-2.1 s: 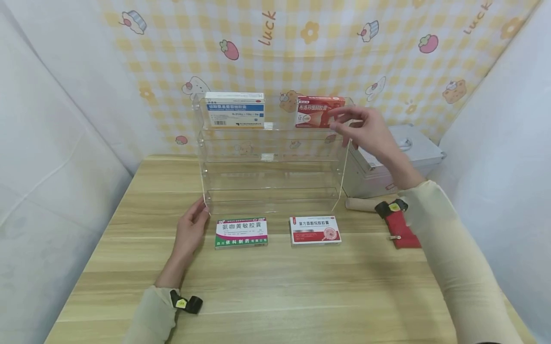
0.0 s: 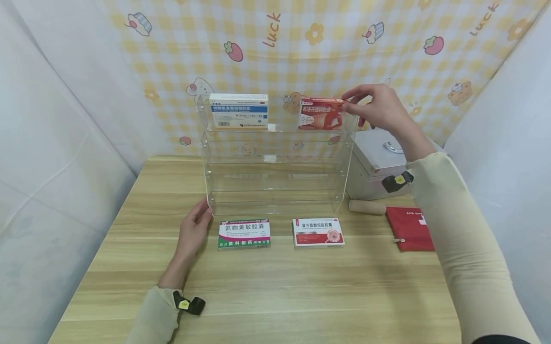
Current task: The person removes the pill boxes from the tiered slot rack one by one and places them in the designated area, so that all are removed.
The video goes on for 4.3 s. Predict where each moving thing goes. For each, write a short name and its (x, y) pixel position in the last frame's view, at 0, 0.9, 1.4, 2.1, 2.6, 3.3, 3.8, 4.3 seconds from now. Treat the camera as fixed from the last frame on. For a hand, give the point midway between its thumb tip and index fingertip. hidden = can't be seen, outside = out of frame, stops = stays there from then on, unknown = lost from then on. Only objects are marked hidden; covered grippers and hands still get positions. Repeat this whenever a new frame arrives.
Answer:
red pill box: (323, 114) (318, 115) (317, 114) (317, 114) (320, 108) (322, 94) (328, 92) (329, 118)
right hand: (340, 101) (338, 102) (339, 104) (338, 104) (341, 97) (347, 81) (356, 80) (356, 107)

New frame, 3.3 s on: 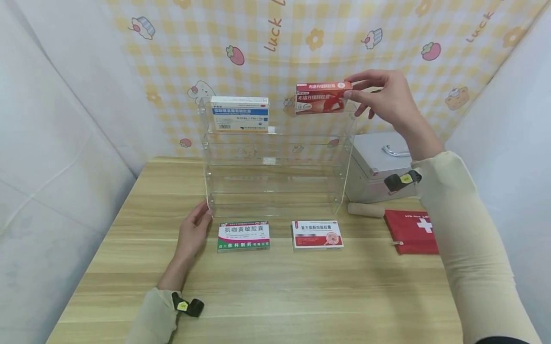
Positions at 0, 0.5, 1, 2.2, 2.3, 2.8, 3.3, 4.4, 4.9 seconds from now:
red pill box: (322, 97) (328, 95) (329, 120) (329, 190) (328, 195) (322, 228) (321, 249) (323, 265) (324, 269)
right hand: (346, 85) (355, 84) (355, 110) (352, 184) (351, 189) (344, 216) (341, 236) (340, 253) (341, 256)

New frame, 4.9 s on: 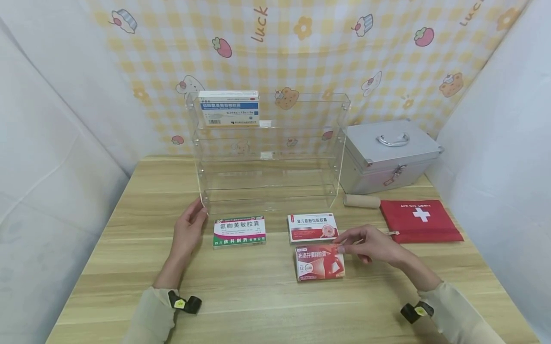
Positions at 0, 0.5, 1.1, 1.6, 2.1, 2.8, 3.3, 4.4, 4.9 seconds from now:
right hand: (337, 249) (336, 247) (335, 248) (333, 248) (333, 249) (338, 222) (329, 188) (302, 120) (293, 98)

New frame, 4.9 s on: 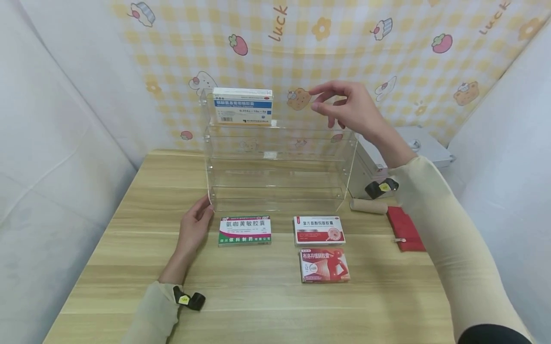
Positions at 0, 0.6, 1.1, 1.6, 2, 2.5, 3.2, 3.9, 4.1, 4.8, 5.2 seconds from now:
right hand: (309, 99) (289, 86) (278, 84) (269, 84) (268, 86) (266, 89) (265, 92) stops

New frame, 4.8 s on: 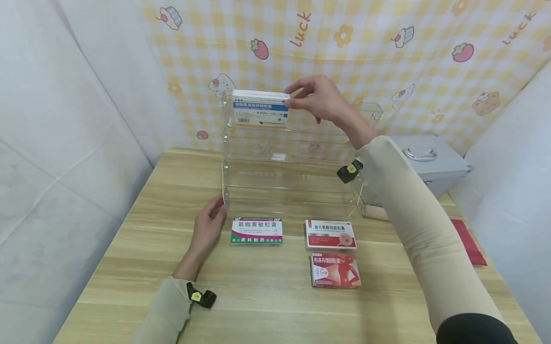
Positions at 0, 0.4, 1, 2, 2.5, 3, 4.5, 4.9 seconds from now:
white and blue pill box: (260, 108) (260, 109) (260, 106) (263, 94) (265, 87) (267, 82) (267, 82) (265, 86)
right hand: (281, 98) (282, 98) (282, 96) (287, 85) (291, 78) (293, 73) stops

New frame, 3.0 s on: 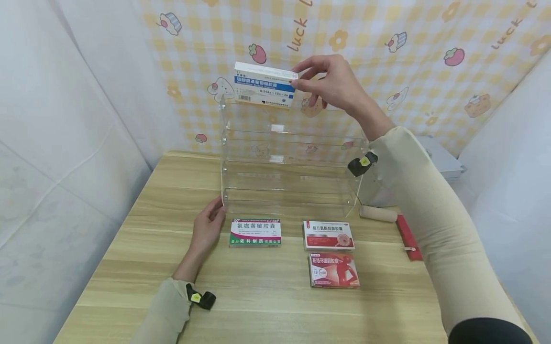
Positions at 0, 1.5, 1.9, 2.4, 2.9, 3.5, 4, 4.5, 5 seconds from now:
white and blue pill box: (265, 85) (265, 85) (263, 89) (262, 100) (261, 102) (261, 112) (261, 123) (261, 129) (263, 136)
right hand: (291, 77) (294, 76) (292, 79) (290, 89) (289, 92) (290, 102) (288, 113) (288, 120) (290, 127)

